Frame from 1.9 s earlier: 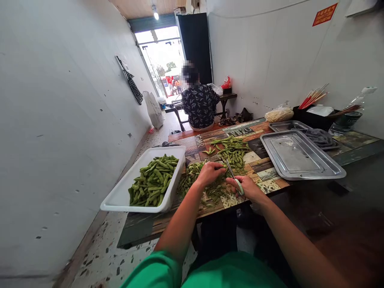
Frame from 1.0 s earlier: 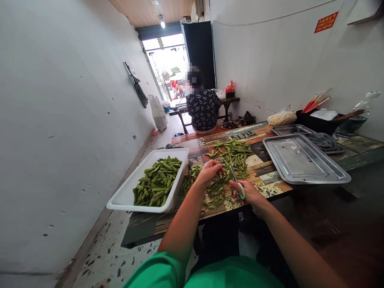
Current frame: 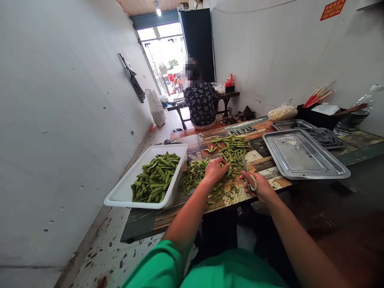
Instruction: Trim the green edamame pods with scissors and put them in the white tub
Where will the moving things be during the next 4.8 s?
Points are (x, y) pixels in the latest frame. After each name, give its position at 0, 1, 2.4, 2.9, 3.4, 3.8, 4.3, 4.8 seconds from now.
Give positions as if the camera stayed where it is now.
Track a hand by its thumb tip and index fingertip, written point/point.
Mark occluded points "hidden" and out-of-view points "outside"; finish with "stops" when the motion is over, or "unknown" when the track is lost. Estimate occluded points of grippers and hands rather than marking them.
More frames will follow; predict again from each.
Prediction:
scissors with pale green handles: (248, 176) (241, 180) (240, 179) (239, 179) (243, 180) (240, 180) (236, 180) (237, 178)
green edamame pod: hidden hidden hidden hidden hidden (215, 164) (224, 166) (220, 166)
left hand: (227, 165)/(225, 166) (231, 163)/(227, 169) (225, 159)/(223, 163) (222, 158)/(220, 162) (193, 158)/(191, 155) (215, 168)/(219, 168) (228, 168)/(224, 168) (225, 164)/(223, 163)
right hand: (240, 171)/(241, 179) (232, 177)/(239, 185) (233, 174)/(232, 183) (231, 175)/(233, 184) (234, 175)/(235, 183) (232, 177)/(234, 184) (226, 179)/(232, 186) (226, 177)/(232, 184)

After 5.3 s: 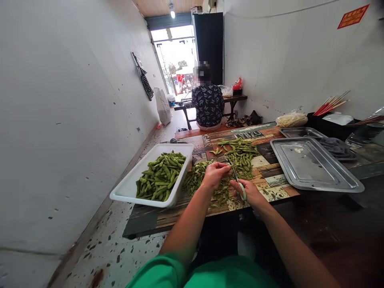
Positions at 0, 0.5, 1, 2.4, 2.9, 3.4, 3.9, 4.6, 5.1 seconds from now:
scissors with pale green handles: (238, 183) (247, 182) (244, 187) (241, 185) (244, 187) (254, 190) (249, 185) stops
green edamame pod: hidden hidden hidden hidden hidden (222, 152) (239, 167) (236, 171) (237, 171)
left hand: (232, 166)/(227, 167) (222, 163)/(220, 163) (232, 168)/(229, 170) (237, 170)/(232, 173) (180, 151)/(177, 148) (227, 155)/(224, 153) (241, 167)/(238, 169) (240, 172)/(235, 173) (239, 169)/(232, 168)
right hand: (228, 183)/(233, 188) (239, 179)/(239, 186) (235, 185)/(239, 193) (232, 182)/(235, 190) (236, 183)/(236, 191) (244, 187)/(246, 195) (239, 182)/(242, 189) (237, 185)/(241, 192) (239, 183)/(239, 190)

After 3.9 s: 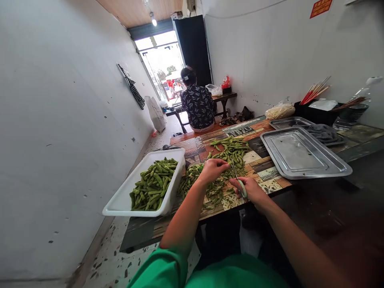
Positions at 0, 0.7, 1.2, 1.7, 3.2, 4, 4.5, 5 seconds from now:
green edamame pod: hidden hidden hidden (215, 150) (225, 167) (227, 173) hidden hidden
left hand: (230, 165)/(229, 167) (229, 170)/(225, 172) (229, 167)/(222, 167) (215, 153)/(215, 152) (228, 168)/(225, 167) (228, 173)/(228, 178) (185, 167)/(187, 167) (209, 155)/(208, 153)

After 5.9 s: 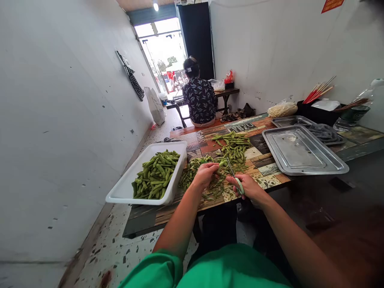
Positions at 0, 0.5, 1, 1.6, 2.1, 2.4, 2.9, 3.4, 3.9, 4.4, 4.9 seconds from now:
scissors with pale green handles: (236, 179) (235, 177) (232, 179) (240, 176) (241, 176) (238, 175) (234, 175) (232, 180) (229, 179) (242, 175) (244, 172)
green edamame pod: hidden hidden hidden hidden hidden (222, 152) (223, 169) (220, 162) (206, 157) hidden hidden
left hand: (223, 166)/(223, 167) (223, 165)/(218, 166) (224, 164)/(217, 165) (184, 149)/(182, 143) (225, 150)/(226, 146) (223, 154)/(221, 154) (224, 168)/(219, 166) (222, 161)/(213, 164) (211, 158)/(205, 161) (171, 145)/(170, 146) (227, 162)/(231, 163)
right hand: (225, 179)/(232, 185) (226, 176)/(230, 184) (223, 177)/(228, 185) (232, 172)/(232, 180) (235, 171)/(234, 180) (231, 171)/(232, 180) (224, 173)/(229, 181) (221, 178)/(228, 186) (220, 180)/(224, 185) (232, 173)/(234, 178) (237, 169)/(237, 176)

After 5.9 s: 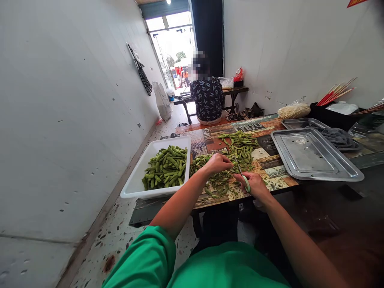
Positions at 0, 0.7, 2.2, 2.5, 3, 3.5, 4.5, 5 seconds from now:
scissors with pale green handles: (243, 177) (242, 178) (242, 179) (241, 179) (241, 180) (236, 175) (230, 177) (232, 176)
white plastic tub of edamame: (161, 167) (161, 167) (159, 164) (161, 156) stops
green edamame pod: hidden hidden hidden hidden (213, 156) (223, 156) (215, 156) (212, 156)
left hand: (234, 165)/(232, 168) (234, 165)/(232, 164) (178, 182)/(175, 186) (162, 176)/(158, 181) (212, 158)/(212, 158) (222, 159)/(221, 158) (218, 155)/(211, 158) (212, 154)/(207, 155)
right hand: (233, 177)/(239, 183) (233, 175)/(236, 182) (233, 177)/(234, 182) (233, 177)/(235, 184) (233, 177)/(236, 184) (226, 175)/(231, 181) (221, 174)/(223, 182) (224, 172)/(226, 180)

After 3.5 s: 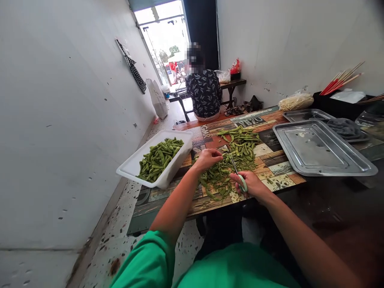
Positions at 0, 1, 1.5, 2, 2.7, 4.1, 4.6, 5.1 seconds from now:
scissors with pale green handles: (239, 176) (232, 179) (235, 177) (255, 154) (239, 172) (251, 167) (248, 172) (243, 170)
green edamame pod: (224, 155) (215, 155) (212, 156) hidden hidden hidden hidden hidden
green edamame pod: hidden hidden hidden (227, 151) (227, 159) hidden hidden hidden
left hand: (223, 158)/(222, 158) (218, 155)/(212, 158) (212, 154)/(207, 155) (224, 158)/(228, 156) (230, 160)/(228, 162) (229, 158)/(229, 157) (232, 157)/(229, 157) (238, 159)/(233, 160)
right hand: (229, 176)/(234, 182) (223, 175)/(226, 183) (226, 173)/(229, 181) (244, 153)/(244, 153) (227, 170)/(231, 176) (243, 163)/(244, 170) (237, 169)/(241, 175) (232, 169)/(237, 176)

